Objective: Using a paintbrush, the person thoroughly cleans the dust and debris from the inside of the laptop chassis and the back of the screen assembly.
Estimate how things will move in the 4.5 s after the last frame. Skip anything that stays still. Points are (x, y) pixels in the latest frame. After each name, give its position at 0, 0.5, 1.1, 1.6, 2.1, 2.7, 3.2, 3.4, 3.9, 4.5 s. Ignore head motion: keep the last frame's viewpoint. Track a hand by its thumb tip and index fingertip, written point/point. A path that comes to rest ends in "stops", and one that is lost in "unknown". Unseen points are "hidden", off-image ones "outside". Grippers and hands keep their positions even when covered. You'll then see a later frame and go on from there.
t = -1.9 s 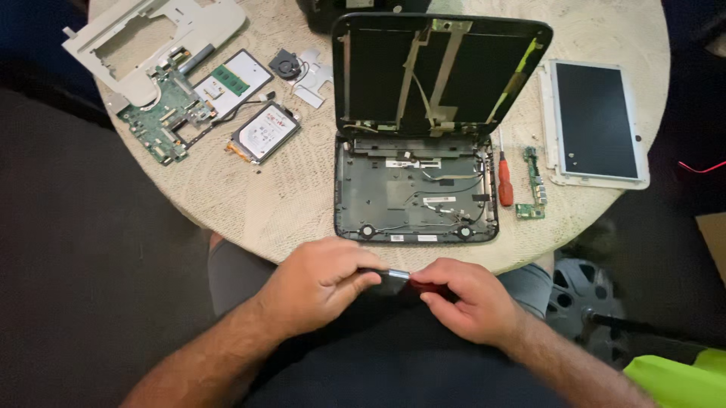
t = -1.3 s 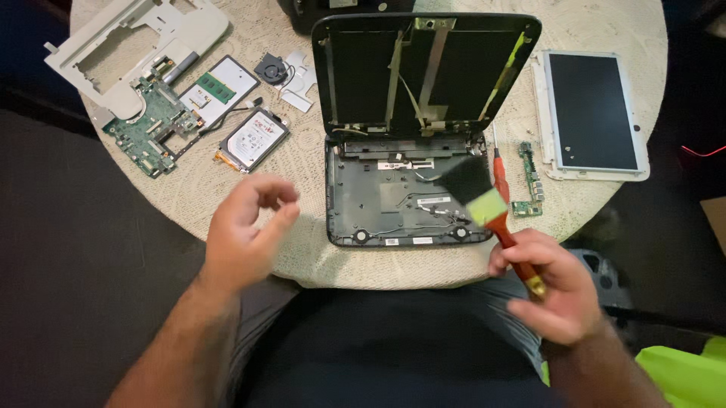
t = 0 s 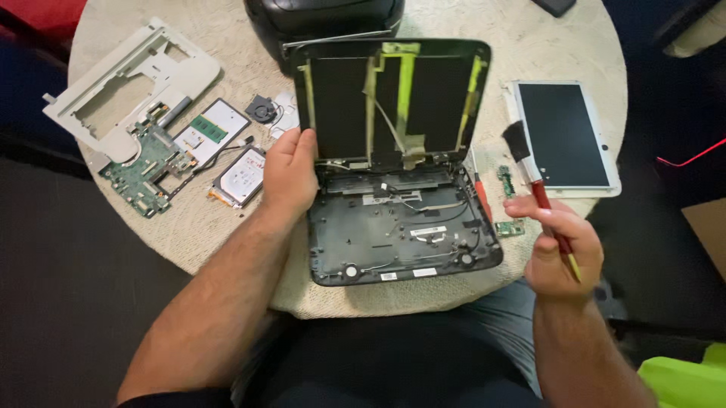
red-handled paintbrush: (540, 195) (560, 220) (491, 212) (458, 198) (432, 203) (415, 193) (474, 216) (448, 194) (402, 212) (383, 204)
open black laptop chassis with lid: (392, 172) (426, 167) (404, 175) (403, 178) stops
left hand: (309, 133)/(308, 157) (336, 117)/(350, 130) (339, 133)/(332, 153) (337, 133)/(349, 143) (337, 133)/(348, 145) (335, 133)/(349, 142) (338, 134)/(331, 154) (334, 137)/(344, 146) (340, 134)/(350, 143) (341, 137)/(349, 146)
right hand: (544, 243)/(536, 213) (584, 269)/(574, 226) (489, 214)/(487, 204) (462, 194)/(455, 190) (434, 206)/(432, 204) (419, 204)/(411, 195) (477, 212)/(471, 213) (450, 204)/(446, 196) (400, 222)/(394, 217) (383, 213)/(380, 209)

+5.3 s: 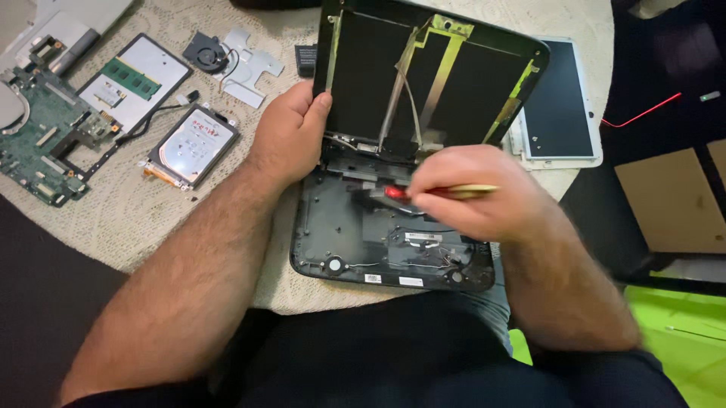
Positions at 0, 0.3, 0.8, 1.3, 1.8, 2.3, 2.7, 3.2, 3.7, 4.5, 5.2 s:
red-handled paintbrush: (411, 193) (420, 197) (585, 208) (550, 221) (523, 214) (536, 243) (529, 239) (547, 262) (496, 282) (406, 256) (394, 255)
open black laptop chassis with lid: (402, 159) (402, 159) (400, 162) (399, 164) (399, 167) (398, 168) (399, 166) (398, 165) (400, 166) (401, 172) (395, 174)
left hand: (321, 98)/(329, 107) (321, 97)/(329, 109) (325, 98)/(318, 120) (323, 102)/(316, 118) (325, 103)/(307, 123) (323, 104)/(323, 116) (326, 104)/(321, 118) (325, 105)/(320, 120) (325, 105)/(328, 115) (329, 112)/(312, 130) (329, 113)/(320, 130)
right hand: (413, 194)/(407, 201) (421, 198)/(418, 205) (596, 197)/(589, 188) (546, 219)/(542, 226) (507, 208)/(521, 218) (524, 243)/(533, 248) (526, 243)/(529, 242) (539, 269)/(541, 270) (512, 313)/(500, 287) (421, 276)/(409, 266) (400, 257)/(400, 259)

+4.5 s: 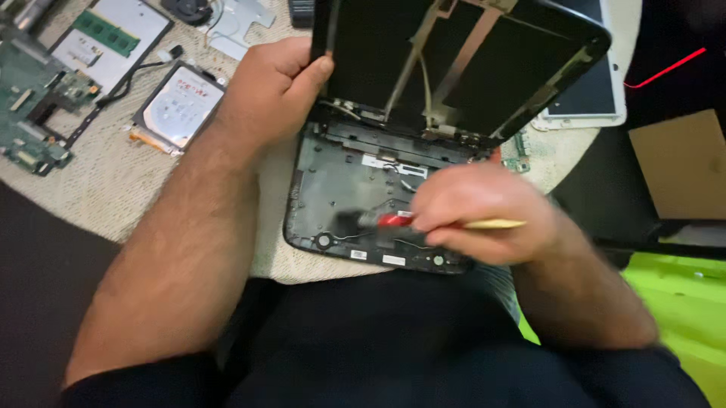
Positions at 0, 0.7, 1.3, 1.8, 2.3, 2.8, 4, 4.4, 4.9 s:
red-handled paintbrush: (413, 221) (400, 220) (375, 204) (344, 192) (367, 183) (359, 149) (548, 197) (512, 200) (504, 206)
left hand: (326, 64)/(308, 86) (326, 64)/(316, 85) (329, 71)/(316, 90) (332, 73)/(297, 90) (319, 66)/(283, 93) (316, 62)/(311, 90) (317, 96)/(298, 111) (373, 217)/(362, 222) (372, 217)/(365, 219)
right hand: (429, 242)/(416, 232) (406, 222)/(406, 224) (360, 213)/(377, 206) (339, 212)/(345, 195) (359, 179)/(382, 181) (350, 174)/(355, 159) (613, 254)/(597, 208) (530, 260)/(519, 221) (517, 258)/(508, 221)

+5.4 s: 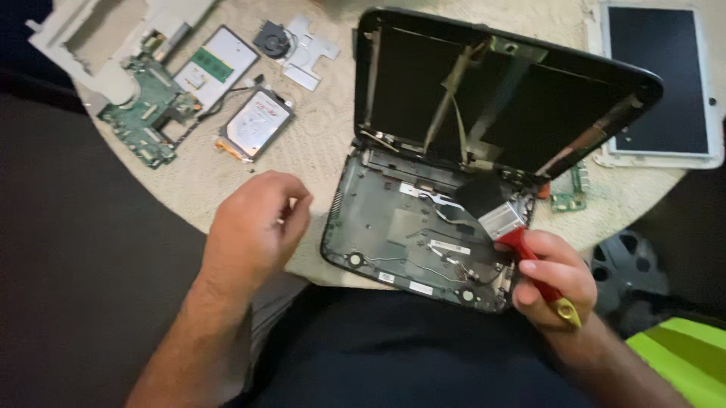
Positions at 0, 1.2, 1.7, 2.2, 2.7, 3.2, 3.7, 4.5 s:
red-handled paintbrush: (517, 240) (512, 239) (512, 242) (510, 239) (514, 241) (516, 240) (514, 240) (390, 230)
left hand: (309, 198)/(305, 196) (279, 53)/(297, 40) (322, 163)/(323, 151) (324, 232)/(329, 225) (331, 258)/(334, 246) (347, 174)/(347, 163) (342, 165)/(343, 158) (335, 167)/(344, 158)
right hand: (525, 303)/(528, 267) (518, 294)/(523, 262) (518, 295)/(522, 263) (521, 288)/(524, 259) (530, 288)/(530, 258) (537, 286)/(534, 257) (536, 288)/(534, 258) (395, 269)/(384, 238)

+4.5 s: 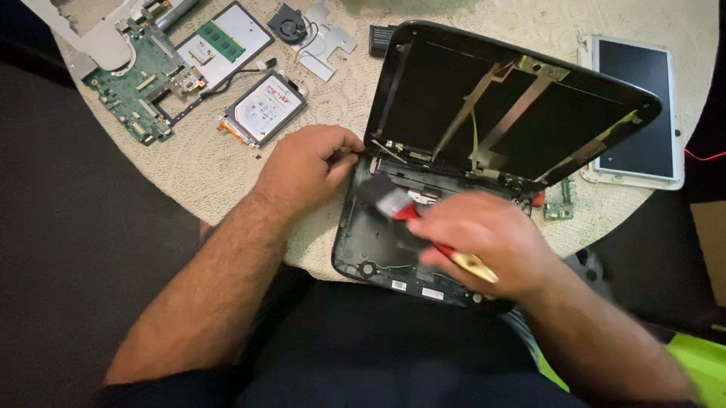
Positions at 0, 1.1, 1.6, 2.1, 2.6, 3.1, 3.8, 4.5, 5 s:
red-handled paintbrush: (417, 223) (412, 218) (413, 183) (407, 203) (407, 205) (424, 227) (423, 230) (469, 246) (523, 236)
left hand: (349, 159)/(359, 152) (348, 163)/(360, 155) (352, 156)/(355, 149) (353, 155)/(355, 150) (357, 164)/(355, 155) (358, 168)/(362, 158) stops
right hand: (421, 262)/(411, 231) (418, 259)/(416, 250) (412, 187)/(411, 196) (409, 202)/(403, 221) (411, 221)/(409, 214) (425, 240)/(422, 234) (418, 243)/(426, 241) (467, 257)/(475, 254) (531, 258)/(533, 243)

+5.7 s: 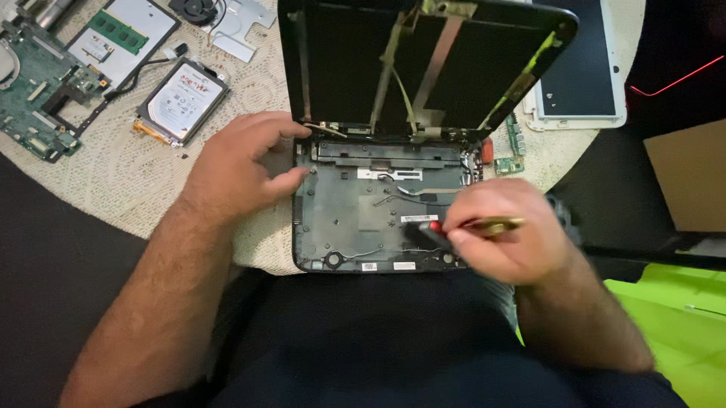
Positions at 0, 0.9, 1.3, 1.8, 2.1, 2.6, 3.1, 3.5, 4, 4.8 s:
red-handled paintbrush: (451, 228) (668, 221) (588, 215) (535, 190) (545, 177) (528, 188) (532, 205) (486, 202) (506, 181) (436, 178)
right hand: (453, 229)/(439, 228) (720, 251)/outside (602, 247)/(597, 216) (522, 211)/(530, 191) (541, 188)/(549, 169) (528, 175)/(526, 185) (546, 214)/(531, 196) (483, 203)/(479, 203) (490, 183)/(499, 171) (427, 181)/(433, 179)

